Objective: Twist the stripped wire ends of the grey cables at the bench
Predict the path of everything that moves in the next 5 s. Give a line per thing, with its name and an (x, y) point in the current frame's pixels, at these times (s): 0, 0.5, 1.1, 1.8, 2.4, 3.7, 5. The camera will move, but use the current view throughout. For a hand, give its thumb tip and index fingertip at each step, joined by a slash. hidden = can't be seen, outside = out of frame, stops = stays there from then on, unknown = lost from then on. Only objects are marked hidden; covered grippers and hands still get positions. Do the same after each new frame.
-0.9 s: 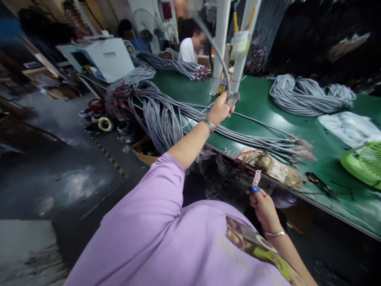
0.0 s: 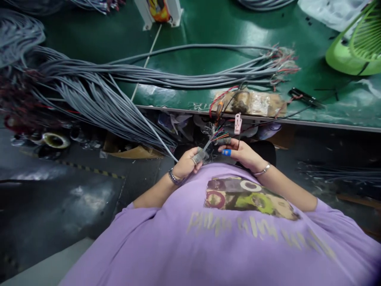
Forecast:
grey cable with stripped wire ends: (169, 152) (170, 150) (174, 146) (169, 138) (169, 143) (175, 154) (171, 156)
left hand: (207, 152)/(205, 158) (208, 155)/(204, 161) (215, 152)/(209, 157) (190, 137)/(194, 149) (196, 148)/(198, 153) (212, 148)/(211, 144) (212, 148)/(209, 145)
right hand: (221, 153)/(218, 144) (215, 150)/(214, 147) (221, 152)/(217, 139) (226, 156)/(221, 152) (209, 151)/(203, 135) (226, 142)/(227, 144) (212, 145)/(214, 149)

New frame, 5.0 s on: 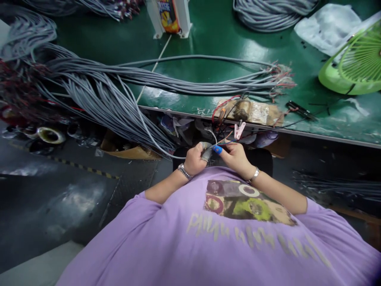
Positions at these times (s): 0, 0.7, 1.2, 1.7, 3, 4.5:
grey cable with stripped wire ends: (173, 156) (169, 150) (182, 150) (180, 146) (185, 144) (182, 150)
left hand: (212, 151)/(210, 148) (208, 151)/(209, 148) (222, 167)/(220, 164) (224, 150)/(222, 148) (233, 142)/(227, 142) (226, 163)/(224, 158)
right hand: (214, 148)/(215, 152) (236, 142)/(233, 152) (228, 146)/(236, 156) (249, 123)/(242, 141) (248, 114)/(237, 132) (250, 116)/(236, 133)

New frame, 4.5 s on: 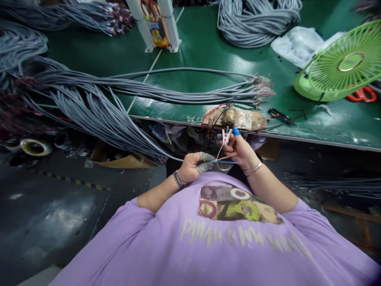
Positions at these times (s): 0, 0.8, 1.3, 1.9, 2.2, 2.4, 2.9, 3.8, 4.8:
grey cable with stripped wire ends: (173, 157) (180, 151) (176, 157) (167, 164) (168, 160) (166, 154) (165, 155) (170, 151) (174, 151)
left hand: (216, 168)/(214, 163) (223, 153)/(222, 150) (214, 171)/(213, 166) (205, 160)/(204, 157) (205, 157)/(204, 159) (201, 155)/(202, 160) (202, 162)/(203, 165) (215, 150)/(215, 149) (221, 155)/(219, 156)
right hand: (235, 123)/(225, 139) (230, 123)/(221, 135) (235, 128)/(224, 142) (236, 145)/(236, 148) (233, 152)/(231, 151) (224, 158)/(224, 148) (210, 162)/(209, 154) (231, 126)/(227, 140) (232, 126)/(227, 138)

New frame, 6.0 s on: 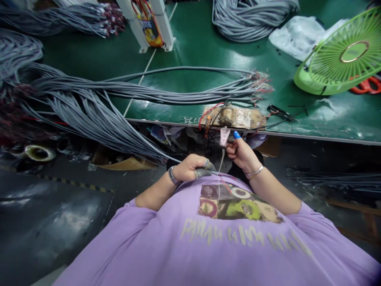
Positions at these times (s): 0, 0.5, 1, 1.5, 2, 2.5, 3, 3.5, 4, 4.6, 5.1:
grey cable with stripped wire ends: (170, 157) (170, 156) (174, 156) (172, 158) (158, 145) hidden hidden hidden hidden hidden hidden
grey cable with stripped wire ends: hidden hidden hidden hidden hidden (189, 98) (184, 77) (166, 147) (163, 163) (174, 160) (171, 160)
left hand: (212, 176)/(214, 174) (215, 158)/(216, 157) (217, 161)/(217, 160) (214, 172)/(215, 171) (196, 148)/(198, 144) (193, 96)/(199, 89) (186, 77)/(189, 72) (219, 178)/(220, 178) (204, 162)/(198, 169) (213, 161)/(209, 160) (207, 153)/(203, 155)
right hand: (234, 127)/(230, 142) (229, 123)/(225, 138) (229, 121)/(222, 136) (235, 122)/(224, 140) (232, 132)/(232, 143) (222, 145)/(226, 148) (220, 148)/(223, 151) (215, 149)/(219, 155) (212, 163)/(210, 155) (210, 154)/(213, 154) (209, 165)/(205, 162)

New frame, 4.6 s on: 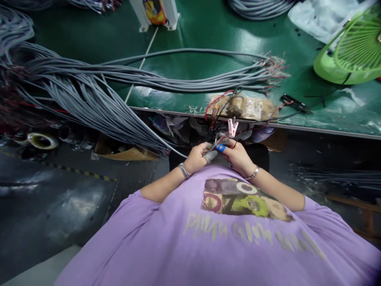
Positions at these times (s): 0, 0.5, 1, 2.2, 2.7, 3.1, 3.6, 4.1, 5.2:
grey cable with stripped wire ends: (177, 152) (175, 151) (167, 138) (174, 135) (183, 138) (185, 140) (185, 141) (185, 143) (174, 147)
left hand: (218, 154)/(214, 152) (212, 145)/(207, 147) (195, 145)/(196, 150) (216, 154)/(216, 151) (228, 141)/(226, 139) (230, 144)/(228, 141) (228, 146)/(228, 142) (227, 147)/(226, 143) (212, 153)/(210, 158)
right hand: (216, 147)/(218, 146) (214, 157)/(210, 155) (212, 155)/(210, 144) (238, 136)/(239, 149) (240, 112)/(231, 131) (232, 112)/(225, 127) (238, 110)/(226, 125) (238, 107)/(227, 125) (234, 153)/(222, 145)

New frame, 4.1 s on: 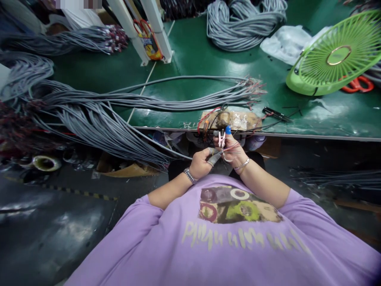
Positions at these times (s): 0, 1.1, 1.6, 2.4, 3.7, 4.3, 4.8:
grey cable with stripped wire ends: (181, 156) (170, 160) (172, 162) (172, 155) (177, 156) (175, 158) (174, 157)
left hand: (220, 157)/(219, 153) (206, 163)/(205, 168) (214, 167)/(213, 167) (213, 157)/(211, 156) (220, 161)/(217, 161) (215, 177)/(214, 175) (216, 157)/(216, 155)
right hand: (226, 121)/(219, 136) (226, 162)/(215, 156) (217, 165)/(216, 168) (228, 140)/(227, 151) (227, 127)/(220, 140) (232, 128)/(225, 143) (225, 128)/(223, 141)

